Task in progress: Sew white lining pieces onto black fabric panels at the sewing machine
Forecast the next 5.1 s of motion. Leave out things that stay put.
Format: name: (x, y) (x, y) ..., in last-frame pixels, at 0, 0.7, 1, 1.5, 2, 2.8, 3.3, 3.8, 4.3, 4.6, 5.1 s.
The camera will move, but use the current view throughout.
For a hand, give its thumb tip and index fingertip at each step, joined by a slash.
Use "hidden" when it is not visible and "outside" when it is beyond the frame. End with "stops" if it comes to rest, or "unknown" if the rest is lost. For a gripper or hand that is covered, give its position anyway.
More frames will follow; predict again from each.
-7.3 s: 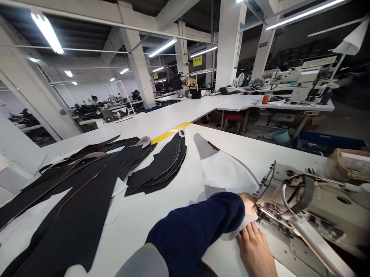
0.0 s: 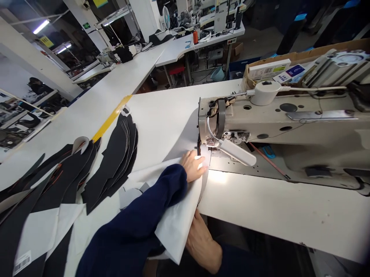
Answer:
large black panel with grey back and white lining: (182, 196) (173, 170) (173, 164) (175, 164) (176, 156) (175, 162) (177, 155) (177, 148) (180, 146) (179, 143) (179, 143)
small curved black fabric piece: hidden (206, 185) (207, 184) (206, 184) (209, 177) hidden hidden hidden (203, 175) (204, 169) (204, 167)
left hand: (205, 169)/(204, 160) (201, 181)/(206, 171) (205, 170)/(209, 163) (204, 167)/(205, 160) (204, 163)/(204, 154) (206, 181)/(206, 171) (206, 168)/(206, 161) (205, 162)/(206, 155) (204, 165)/(206, 159) (205, 156)/(205, 153) (204, 162)/(207, 156)
right hand: (179, 226)/(170, 219) (183, 219)/(174, 208) (185, 213)/(175, 205) (183, 222)/(174, 216) (194, 205)/(186, 204) (187, 218)/(182, 205) (173, 223)/(177, 200) (176, 213)/(180, 190) (180, 208)/(186, 188) (184, 201)/(190, 182) (184, 198)/(188, 182)

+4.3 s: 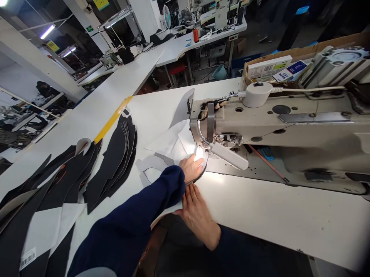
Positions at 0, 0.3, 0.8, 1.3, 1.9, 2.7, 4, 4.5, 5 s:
large black panel with grey back and white lining: (176, 148) (175, 144) (176, 144) (175, 142) (176, 139) (175, 141) (173, 139) (174, 137) (173, 134)
small curved black fabric piece: (199, 177) (200, 170) (201, 169) (177, 190) (181, 189) (190, 186) (192, 183) (191, 177) (194, 172)
left hand: (200, 166)/(203, 160) (202, 158)/(202, 154) (201, 163)/(204, 158) (193, 171)/(200, 168) (197, 163)/(202, 161) (195, 161)/(201, 162) (202, 156)/(199, 159) (203, 153)/(201, 154) (202, 149)/(203, 147)
right hand: (175, 210)/(183, 190) (180, 202)/(187, 183) (180, 200)/(184, 183) (182, 197)/(186, 179) (187, 194)/(190, 178) (191, 192)/(195, 174) (191, 186)/(191, 173) (192, 178)/(191, 167) (195, 174)/(194, 163)

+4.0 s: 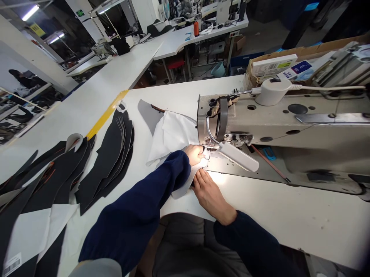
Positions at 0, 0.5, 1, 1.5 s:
small curved black fabric piece: (194, 183) (192, 176) (195, 171) (196, 172)
left hand: (204, 155)/(200, 157) (204, 151)/(202, 152) (203, 148)/(204, 146) (202, 151)/(203, 147)
right hand: (192, 186)/(192, 173) (194, 178)/(193, 166) (196, 173)/(196, 162) (196, 174)/(195, 164)

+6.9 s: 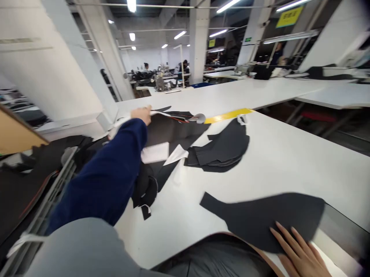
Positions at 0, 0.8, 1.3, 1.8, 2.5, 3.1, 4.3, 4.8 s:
large black panel with white lining and label: (157, 142) (250, 203) (256, 231) (265, 250) (282, 271) outside (297, 242) (301, 230)
small curved black fabric piece: (272, 219) (327, 253) (321, 267) hidden hidden hidden outside outside
left hand: (152, 116)/(149, 112) (289, 256)/(273, 250) (305, 234)/(302, 220) (314, 256)/(312, 240) outside/(344, 268) outside outside outside
right hand: (279, 254)/(269, 231) (266, 268)/(266, 256) outside/(262, 276) outside/(254, 269) outside outside outside outside

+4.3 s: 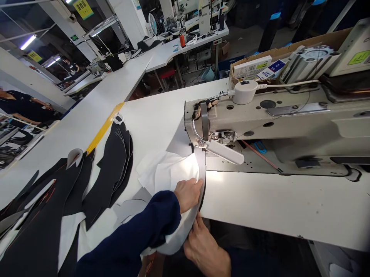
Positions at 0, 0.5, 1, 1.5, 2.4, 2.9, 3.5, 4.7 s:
large black panel with white lining and label: (172, 177) (172, 165) (171, 159) (173, 161) (173, 146) (174, 146) (173, 143) (171, 141)
small curved black fabric piece: (202, 199) (203, 182) hidden hidden (201, 167) (200, 168) (188, 190) (186, 188)
left hand: (197, 189)/(201, 181) (198, 172)/(202, 170) (198, 171)/(201, 166) (194, 181)/(200, 172) (200, 156)/(200, 157) (199, 163)/(201, 161) (201, 160)/(202, 160) (194, 161)/(201, 159)
right hand: (180, 239)/(178, 227) (185, 224)/(182, 216) (180, 225)/(171, 212) (179, 224)/(172, 210) (181, 204)/(187, 186) (179, 201)/(183, 184) (184, 195)/(189, 176) (188, 193)/(191, 178)

